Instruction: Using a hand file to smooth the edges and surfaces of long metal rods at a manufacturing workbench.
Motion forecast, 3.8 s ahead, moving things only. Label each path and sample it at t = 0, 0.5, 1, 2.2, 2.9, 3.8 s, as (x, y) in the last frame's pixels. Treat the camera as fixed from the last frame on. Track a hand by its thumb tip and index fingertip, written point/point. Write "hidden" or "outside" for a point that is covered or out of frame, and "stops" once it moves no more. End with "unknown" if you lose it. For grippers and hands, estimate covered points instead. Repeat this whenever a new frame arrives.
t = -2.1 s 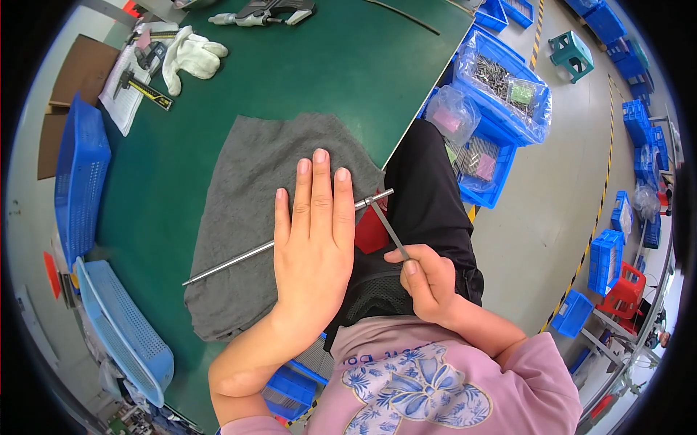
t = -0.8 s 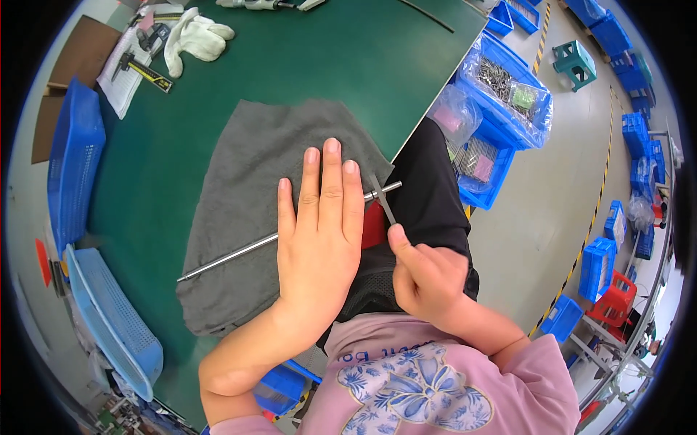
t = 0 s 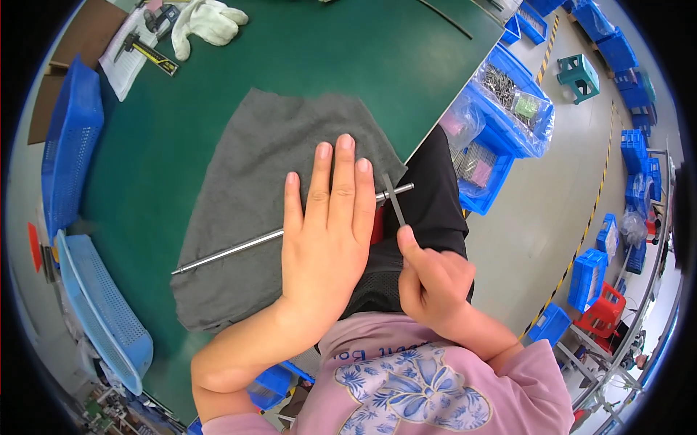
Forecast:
flat metal hand file: (397, 210) (398, 214) (395, 204) (382, 167) (397, 211) (383, 173)
right hand: (409, 251)/(397, 218) (408, 253)/(397, 221) (406, 246)/(394, 211) (396, 221)/(385, 194) (403, 245)/(391, 215) (409, 243)/(396, 203)

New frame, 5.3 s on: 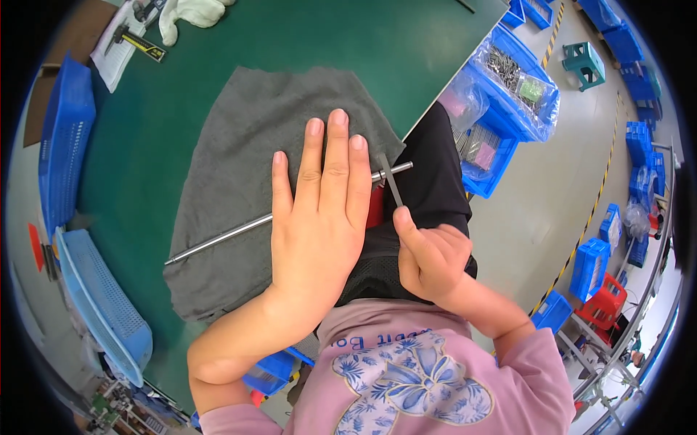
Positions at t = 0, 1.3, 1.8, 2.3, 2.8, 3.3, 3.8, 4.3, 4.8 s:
flat metal hand file: (394, 191) (376, 147) (412, 208) (476, 178) (411, 178) (386, 175) (394, 198) (380, 162) (374, 143)
left hand: (343, 192)/(350, 137) (345, 190)/(349, 132) (333, 192)/(348, 130) (327, 193)/(343, 132) (335, 194)/(348, 132) (342, 194)/(350, 134) (345, 191)/(350, 135) unknown
right hand: (407, 226)/(394, 200) (393, 207)/(379, 172) (416, 250)/(416, 224) (452, 203)/(462, 168) (429, 226)/(425, 190) (412, 236)/(396, 197) (409, 250)/(396, 213) (402, 227)/(383, 185) (398, 213)/(377, 172)

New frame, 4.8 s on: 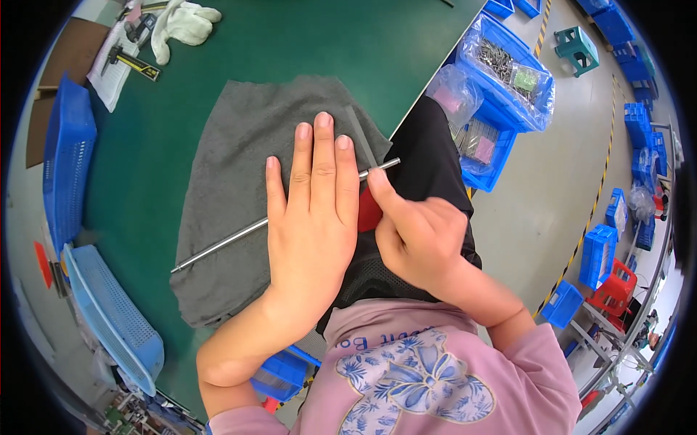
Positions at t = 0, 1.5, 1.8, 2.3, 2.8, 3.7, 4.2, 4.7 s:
flat metal hand file: (366, 147) (387, 201) (383, 199) (376, 189) (454, 226) (468, 174) (463, 159) (482, 149)
long steel rod: (283, 213) (278, 213) (279, 213) (281, 215) (276, 202) (296, 164) (315, 150) (327, 152)
left hand: (340, 194)/(341, 138) (323, 199)/(333, 139) (325, 198)/(335, 137) (334, 200)/(337, 144) (338, 197)/(340, 135) (347, 176)/(345, 171) (364, 159)/(355, 167) (382, 179)/(372, 180)
right hand: (395, 213)/(370, 175) (401, 258)/(399, 217) (400, 255)/(395, 218) (406, 248)/(387, 209) (448, 264)/(442, 245) (464, 200)/(454, 176) (463, 199)/(451, 175) (476, 194)/(469, 168)

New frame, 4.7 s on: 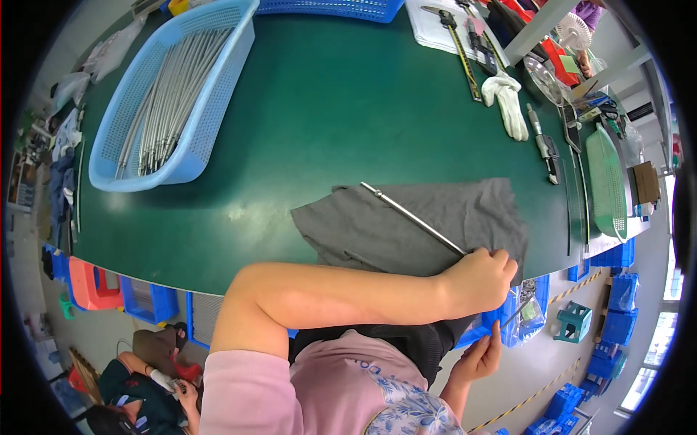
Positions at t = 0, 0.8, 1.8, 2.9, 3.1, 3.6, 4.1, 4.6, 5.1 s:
flat metal hand file: (512, 318) (523, 306) (495, 319) (488, 309) (516, 296) (512, 278) (518, 295) (518, 296) (513, 287)
long steel rod: (441, 238) (462, 117) (471, 109) stops
long steel rod: hidden hidden hidden hidden (438, 257) (458, 272) stops
long steel rod: hidden hidden hidden hidden (434, 247) (467, 269) (474, 276) stops
left hand: (483, 288)/(480, 283) (453, 61)/(438, 55) (195, 84)/(190, 90) (230, 22)/(227, 21) (419, 240)/(428, 231) (444, 264)/(468, 259) (467, 290)/(484, 286) (462, 289)/(495, 274) (452, 284)/(475, 279)
right hand: (487, 336)/(497, 321) (489, 321)/(510, 309) (477, 332)/(499, 320) (473, 323)/(477, 313) (497, 310)/(497, 297) (496, 288)/(487, 281) (500, 297)/(493, 295) (497, 298)/(492, 297) (499, 292)/(489, 297)

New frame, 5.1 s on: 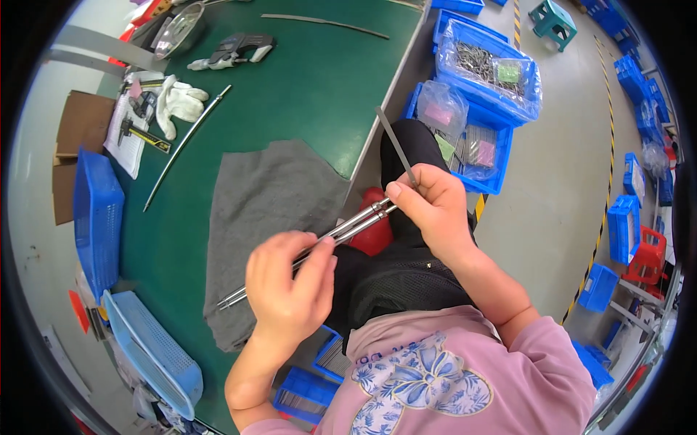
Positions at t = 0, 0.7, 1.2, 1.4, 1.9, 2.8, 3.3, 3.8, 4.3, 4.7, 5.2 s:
flat metal hand file: (399, 150) (416, 184) (377, 207) (373, 209) (376, 212) (364, 198) (365, 195) (364, 197) (364, 192) (394, 228) (398, 191)
long steel rod: (306, 251) (266, 213) stops
left hand: (325, 257)/(327, 234) (351, 227)/(349, 214) (347, 226)/(342, 212) (347, 224)/(344, 212) (348, 220)/(342, 224) (345, 229)/(333, 191) (339, 243)/(310, 181) (315, 240)/(315, 184) (319, 236)/(316, 185) stops
right hand: (387, 183)/(391, 195) (427, 213)/(421, 220) (394, 233)/(388, 234) (391, 234)/(381, 234) (383, 235)/(376, 231) (386, 225)/(384, 211) (394, 236)/(377, 212) (406, 237)/(382, 215) (410, 237)/(384, 215) (417, 255)/(393, 231) (426, 236)/(402, 207)

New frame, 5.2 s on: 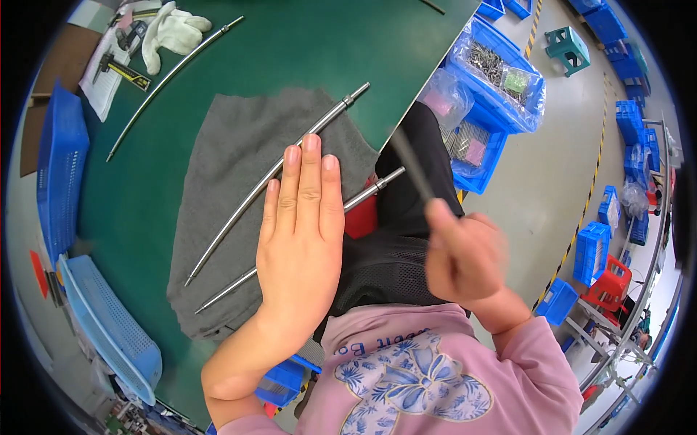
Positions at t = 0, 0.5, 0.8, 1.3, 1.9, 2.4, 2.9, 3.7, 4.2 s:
flat metal hand file: (417, 174) (384, 190) (376, 181) (391, 202) (393, 200) (388, 197) (373, 173) (367, 166) (368, 176)
left hand: (318, 211)/(325, 152) (356, 205)/(355, 184) (358, 197)/(358, 186) (356, 200)/(356, 202) (360, 197)/(358, 196) (358, 198)/(356, 197) (356, 199)/(356, 188) stops
right hand: (434, 227)/(425, 194) (417, 234)/(404, 207) (410, 225)/(394, 200) (413, 231)/(398, 206) (408, 232)/(394, 206) (406, 230)/(393, 206) (393, 218)/(385, 195) (389, 208)/(382, 192) (393, 213)/(385, 195)

